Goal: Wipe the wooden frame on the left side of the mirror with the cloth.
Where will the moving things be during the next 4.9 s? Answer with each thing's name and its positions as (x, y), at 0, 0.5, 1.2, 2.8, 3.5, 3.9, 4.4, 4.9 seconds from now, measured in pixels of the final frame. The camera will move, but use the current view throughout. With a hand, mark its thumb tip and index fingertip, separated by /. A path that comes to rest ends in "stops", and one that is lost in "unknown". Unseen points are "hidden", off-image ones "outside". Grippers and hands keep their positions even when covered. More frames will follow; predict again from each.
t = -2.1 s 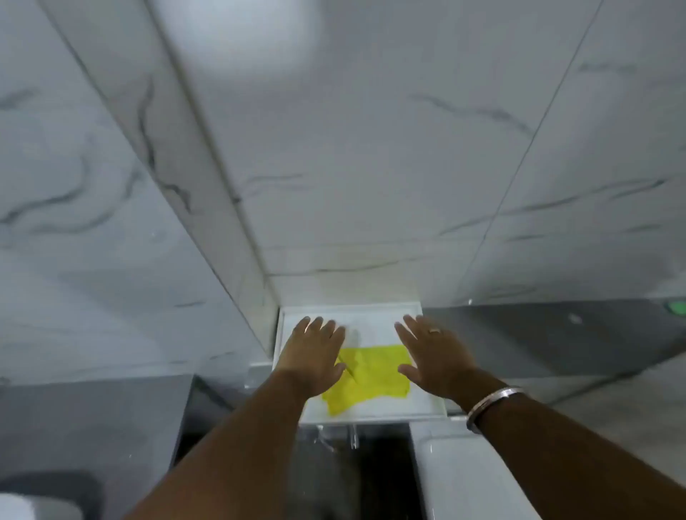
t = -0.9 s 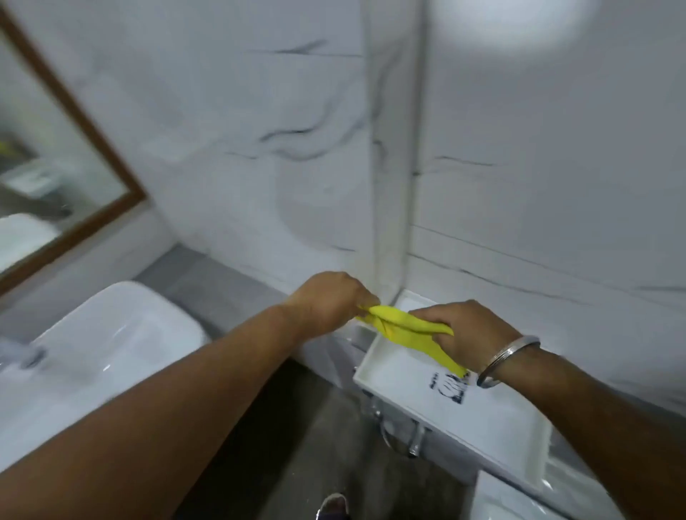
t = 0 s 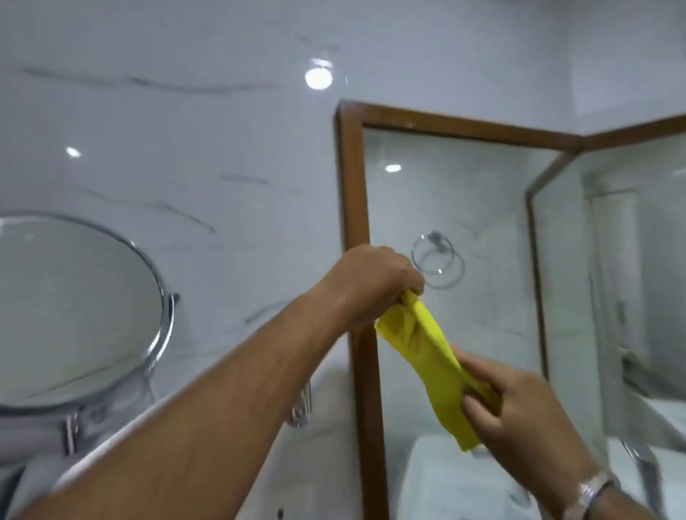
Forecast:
yellow cloth: (431, 365) (392, 173) (377, 158) (380, 245) (378, 207) (377, 184) (391, 380) (397, 406)
left hand: (396, 286)/(420, 288) (371, 127)/(392, 125) (327, 149)/(315, 104) (328, 189)/(316, 143) (329, 188)/(314, 141) (329, 188)/(314, 142) (341, 262)/(329, 220) (340, 273)/(330, 235)
right hand: (465, 406)/(428, 341) (380, 213)/(391, 146) (368, 158)/(369, 106) (351, 249)/(364, 210) unknown

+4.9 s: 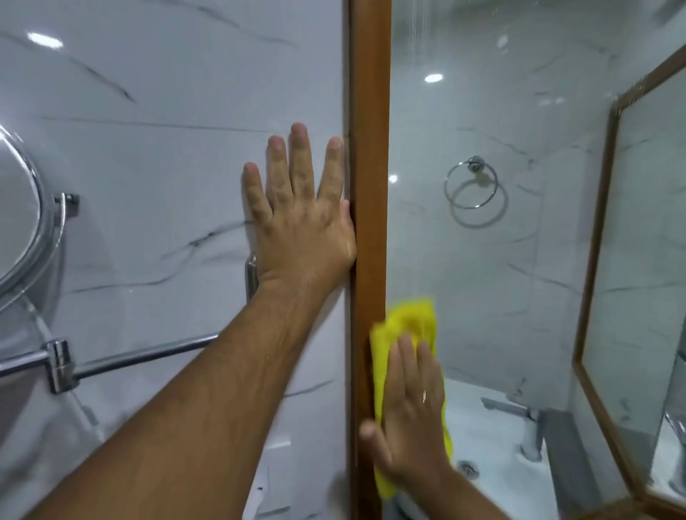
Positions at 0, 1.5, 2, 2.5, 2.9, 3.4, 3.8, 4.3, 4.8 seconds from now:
yellow cloth: (407, 386) (402, 335) (407, 280) (404, 514) (406, 368) outside (388, 343) outside outside
left hand: (342, 200)/(328, 136) (342, 205)/(326, 144) (339, 225)/(328, 164) (337, 436)/(325, 387) (342, 436)/(326, 391) stops
right hand: (355, 412)/(387, 341) (357, 348)/(389, 287) (371, 279)/(395, 226) outside/(390, 477) (372, 381)/(396, 325) outside (381, 281)/(391, 247) outside outside

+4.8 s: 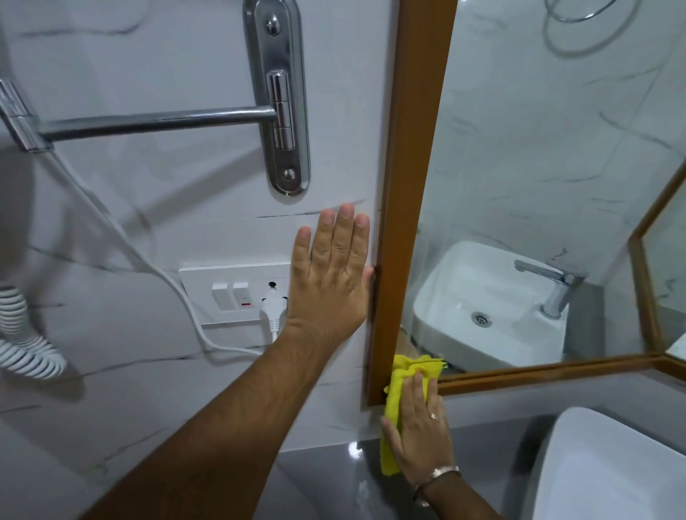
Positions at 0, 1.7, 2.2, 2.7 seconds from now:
yellow cloth: (407, 405) (442, 378) (478, 372) (514, 366)
left hand: (368, 259)/(353, 210) (413, 261)/(380, 200) (492, 234)/(457, 162) (487, 235)/(464, 164)
right hand: (386, 408)/(408, 381) (507, 341)/(500, 360) unknown

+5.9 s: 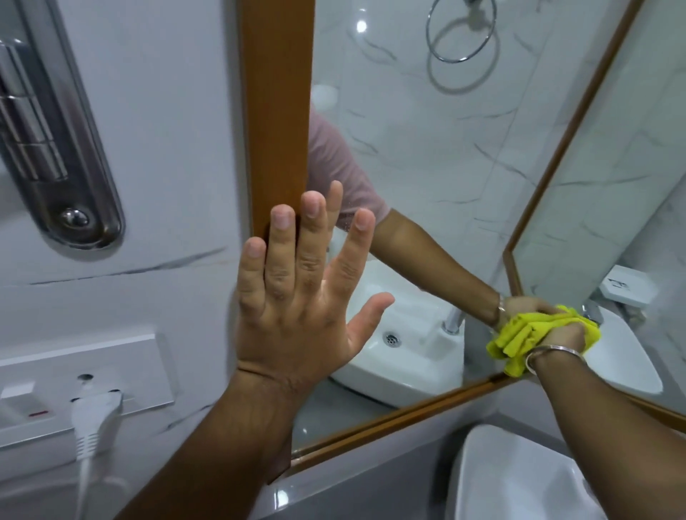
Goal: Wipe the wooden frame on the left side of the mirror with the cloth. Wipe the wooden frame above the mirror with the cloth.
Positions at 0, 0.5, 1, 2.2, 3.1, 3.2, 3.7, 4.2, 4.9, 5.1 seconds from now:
yellow cloth: hidden hidden (314, 400) outside outside outside outside outside outside outside
left hand: (383, 281)/(354, 210) (381, 280)/(351, 207) (417, 310)/(322, 165) unknown

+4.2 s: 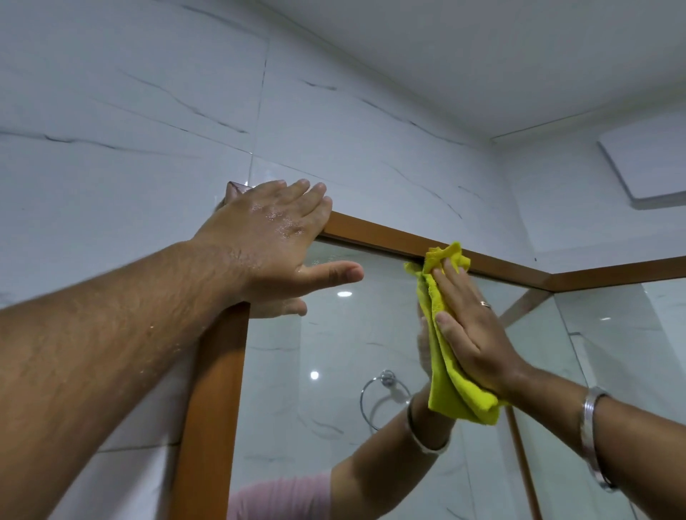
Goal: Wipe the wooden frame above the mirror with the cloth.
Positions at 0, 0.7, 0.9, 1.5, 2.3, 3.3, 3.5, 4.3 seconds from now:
yellow cloth: (456, 338) (512, 339) (528, 338) (557, 350) (599, 466) (603, 494) (567, 380) (593, 462)
left hand: (355, 268)/(331, 195) (395, 279)/(366, 198) (450, 280)/(405, 206) (447, 297)/(407, 213) (453, 296)/(405, 217) (448, 300)/(410, 217) (442, 299)/(411, 217) (472, 304)/(414, 226)
right hand: (437, 311)/(433, 266) (492, 305)/(499, 271) (510, 302)/(521, 277) (541, 315)/(550, 291) (576, 425)/(584, 386) (577, 449)/(581, 409) (545, 341)/(546, 309) (565, 407)/(568, 374)

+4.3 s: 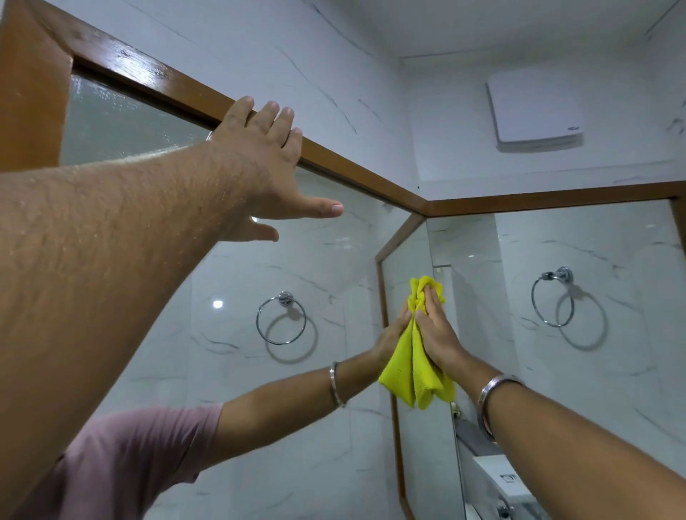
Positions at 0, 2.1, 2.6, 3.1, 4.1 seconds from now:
yellow cloth: (427, 345) (424, 274) (452, 487) (437, 388) (438, 420)
left hand: (340, 203)/(298, 123) (406, 239)/(370, 171) unknown
right hand: (415, 307)/(423, 283) (413, 240)/(415, 218) (441, 455)/(448, 420) (422, 354)/(425, 323) (429, 387)/(432, 357)

